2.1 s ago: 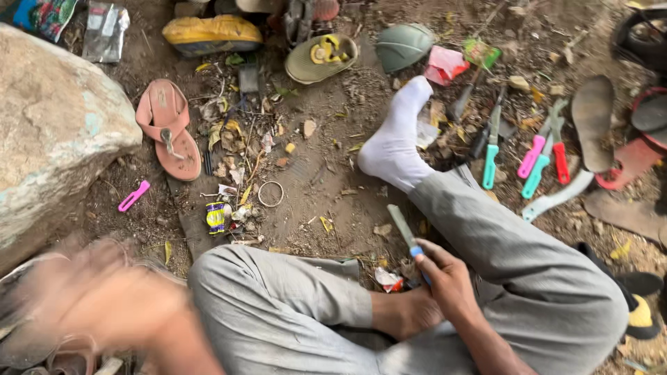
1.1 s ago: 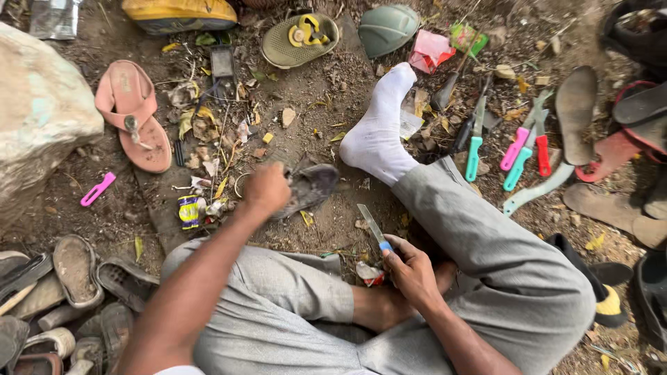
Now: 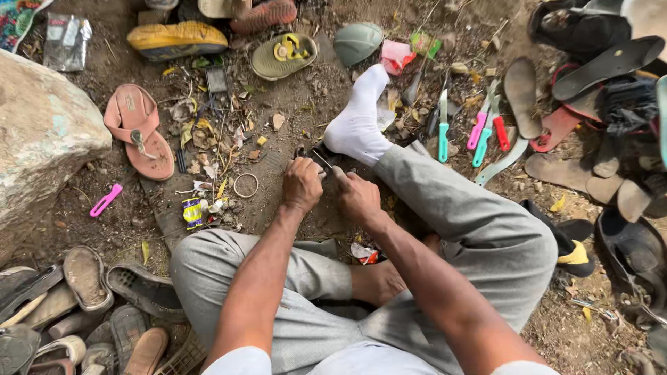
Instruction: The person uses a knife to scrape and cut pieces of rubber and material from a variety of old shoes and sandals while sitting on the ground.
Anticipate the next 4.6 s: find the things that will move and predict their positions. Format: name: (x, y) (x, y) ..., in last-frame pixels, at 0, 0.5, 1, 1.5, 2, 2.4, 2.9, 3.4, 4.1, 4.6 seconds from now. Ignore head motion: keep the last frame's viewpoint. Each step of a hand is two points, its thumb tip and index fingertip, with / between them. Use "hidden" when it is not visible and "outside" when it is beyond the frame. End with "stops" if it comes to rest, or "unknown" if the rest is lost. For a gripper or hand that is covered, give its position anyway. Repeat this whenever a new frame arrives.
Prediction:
blue-handled knife: (331, 168) (338, 175) (334, 184) (334, 219) (345, 219) (344, 220) (352, 224) (366, 206) (355, 200) (354, 191)
dark worn sandal: (316, 160) (326, 155) (330, 159) (336, 169) (348, 173) (354, 173) (357, 180) (346, 177) (326, 169) (321, 168)
left hand: (322, 170)/(318, 173) (328, 170)/(322, 171) (329, 172)/(323, 173) (337, 166)/(333, 164) (339, 162)/(337, 161) (335, 161)/(334, 160) (335, 195)/(343, 160) (355, 196)/(346, 197) (349, 165)/(341, 171) (338, 158)/(332, 165)
right hand: (339, 189)/(336, 169) (343, 191)/(341, 174) (337, 193)/(332, 185) (334, 225)/(332, 210) (345, 227)/(347, 211) (344, 224)/(349, 209) (352, 234)/(355, 223) (367, 212)/(365, 207) (358, 205)/(354, 206) (359, 196)/(359, 195)

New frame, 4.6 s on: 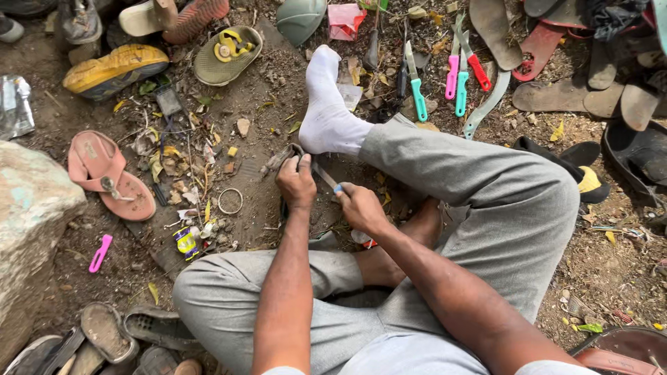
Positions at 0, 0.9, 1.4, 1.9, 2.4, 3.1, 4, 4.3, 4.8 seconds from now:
blue-handled knife: (332, 184) (329, 221) (328, 217) (334, 212) (325, 186) (327, 226) (310, 199) (302, 200) (320, 204)
dark worn sandal: (289, 172) (286, 179) (296, 182) (301, 174) (295, 164) (296, 177) (266, 193) (274, 196) (283, 173)
left hand: (307, 154)/(303, 162) (282, 159)/(286, 159) (288, 161)/(284, 161) (317, 203)/(307, 191) (312, 173)/(308, 173) (289, 180)/(292, 179) (285, 195)/(279, 203) (284, 206)/(280, 218) (299, 184)/(282, 180)
right hand: (337, 188)/(338, 186) (330, 226)/(332, 222) (336, 224)/(334, 222) (337, 217)/(337, 216) (328, 187)/(330, 188) (327, 231)/(332, 230) (333, 211)/(317, 193) (332, 218)/(311, 202) (365, 209)/(347, 189)

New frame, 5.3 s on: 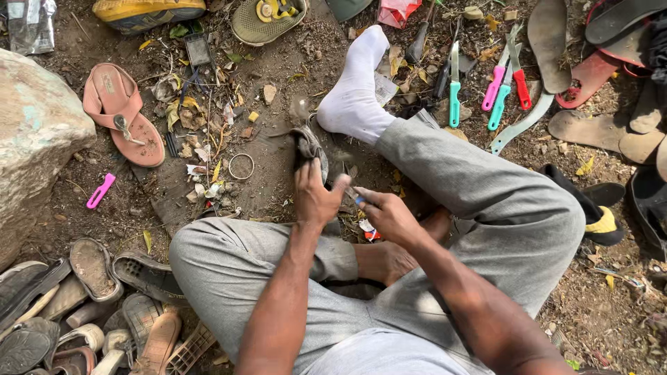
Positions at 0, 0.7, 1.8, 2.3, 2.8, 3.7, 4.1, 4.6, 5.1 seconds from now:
blue-handled knife: (353, 195) (346, 189) (342, 194) (340, 219) (322, 202) (353, 153) (344, 165) (335, 162) (330, 167)
dark worn sandal: (311, 154) (317, 140) (333, 165) (287, 157) hidden hidden hidden hidden hidden
olive sandal with yellow straps: (268, 17) (268, 17) (268, 17) (268, 17) (268, 17) (271, 135) (316, 146) stops
thin metal ring: (241, 166) (241, 166) (241, 166) (241, 166) (241, 166) (241, 166) (299, 143) (294, 151) hidden
left hand: (340, 176)/(313, 159) (343, 160)/(317, 137) (341, 100)/(319, 91) (277, 165)/(277, 166) (213, 97)/(216, 96) (289, 149)/(274, 147) (318, 152)/(318, 154) (313, 154)/(313, 161) (309, 148)/(310, 153)
right hand: (362, 203)/(357, 188) (359, 209)/(346, 185) (367, 217)/(352, 196) (350, 230)/(340, 215) (333, 214)/(326, 197) (357, 173)/(357, 157) (351, 185)/(352, 165) (348, 184)/(341, 163) (341, 190)/(336, 162)

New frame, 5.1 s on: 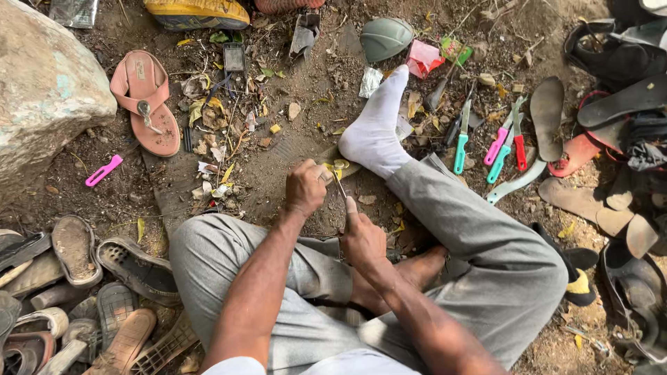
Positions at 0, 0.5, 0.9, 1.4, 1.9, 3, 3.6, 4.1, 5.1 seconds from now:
blue-handled knife: (344, 194) (341, 190) (364, 260) (333, 193) hidden (383, 198) (502, 165) (418, 191) (372, 195)
olive sandal with yellow straps: (333, 169) (331, 172) (328, 177) (329, 168) (323, 176) (336, 172) (350, 174) (371, 194) (369, 181)
thin metal ring: hidden hidden hidden hidden hidden (332, 180) (497, 165) (530, 141) (530, 141)
left hand: (326, 171)/(325, 176) (323, 172)/(322, 173) (310, 168)/(309, 167) (320, 172)/(320, 170) (303, 177)/(305, 172) (329, 195)/(327, 195) (332, 191)/(336, 188) (373, 190)/(372, 192) (378, 177)/(375, 175)
right hand: (351, 219)/(350, 190) (344, 218)/(343, 188) (357, 247)/(354, 218) (333, 203)/(334, 190) (328, 226)/(327, 225) (381, 213)/(385, 197) (480, 167)/(473, 175) (420, 207)/(415, 194) (371, 206)/(372, 208)

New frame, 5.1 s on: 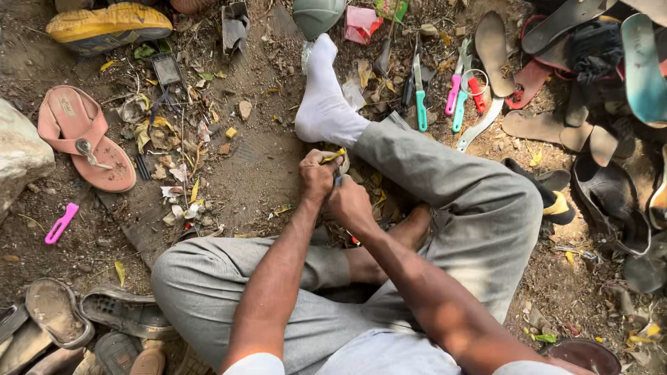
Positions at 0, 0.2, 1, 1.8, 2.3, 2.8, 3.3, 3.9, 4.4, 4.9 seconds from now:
blue-handled knife: (338, 177) (339, 205) (333, 206) (368, 213) (340, 177) (331, 171) (324, 173) (335, 212) (334, 189) (334, 190)
olive sandal with yellow straps: (333, 164) (330, 161) (332, 154) (307, 174) (307, 156) (298, 159) (299, 150) (323, 163) (322, 166) (317, 166)
left hand: (339, 158)/(336, 157) (338, 155)/(333, 153) (325, 146)/(325, 136) (338, 181)/(331, 185) (319, 150)/(315, 153) (309, 147)/(312, 155) (291, 145)/(295, 142) (315, 176)/(315, 159) (313, 157)/(315, 158) (307, 150)/(313, 149)
right hand: (339, 188)/(341, 190) (338, 214)/(342, 207) (334, 210)/(336, 207) (370, 219)/(369, 217) (342, 181)/(342, 182) (332, 176)/(332, 175) (325, 182)/(329, 184) (335, 213)/(336, 206) (334, 196)/(335, 197) (340, 200)/(339, 198)

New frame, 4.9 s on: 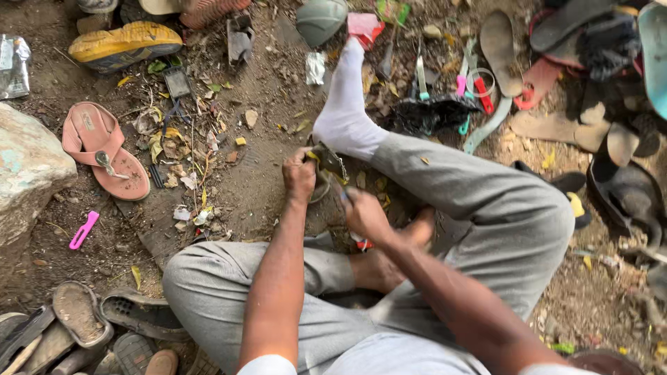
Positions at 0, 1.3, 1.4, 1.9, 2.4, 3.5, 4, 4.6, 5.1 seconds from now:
blue-handled knife: (341, 193) (325, 206) (328, 234) (354, 197) (365, 179) (348, 170) (344, 172) (337, 189) (360, 171)
olive sandal with yellow straps: (323, 169) (306, 169) (303, 174) (308, 165) (312, 175) (311, 161) (313, 153) (307, 155) (309, 158)
left hand: (313, 154)/(319, 152) (281, 152)/(282, 148) (276, 155)/(280, 150) (289, 164)/(255, 129) (329, 194)/(330, 196) (336, 173)/(335, 176) (327, 165)/(326, 165) (301, 162)/(301, 159) (316, 183)/(318, 178)
right hand: (347, 202)/(346, 200) (324, 220)/(329, 218) (329, 240)/(334, 235) (354, 210)/(354, 206) (363, 192)/(359, 188) (357, 191)/(356, 180) (345, 179)/(344, 174) (343, 209)/(345, 201) (365, 183)/(365, 175)

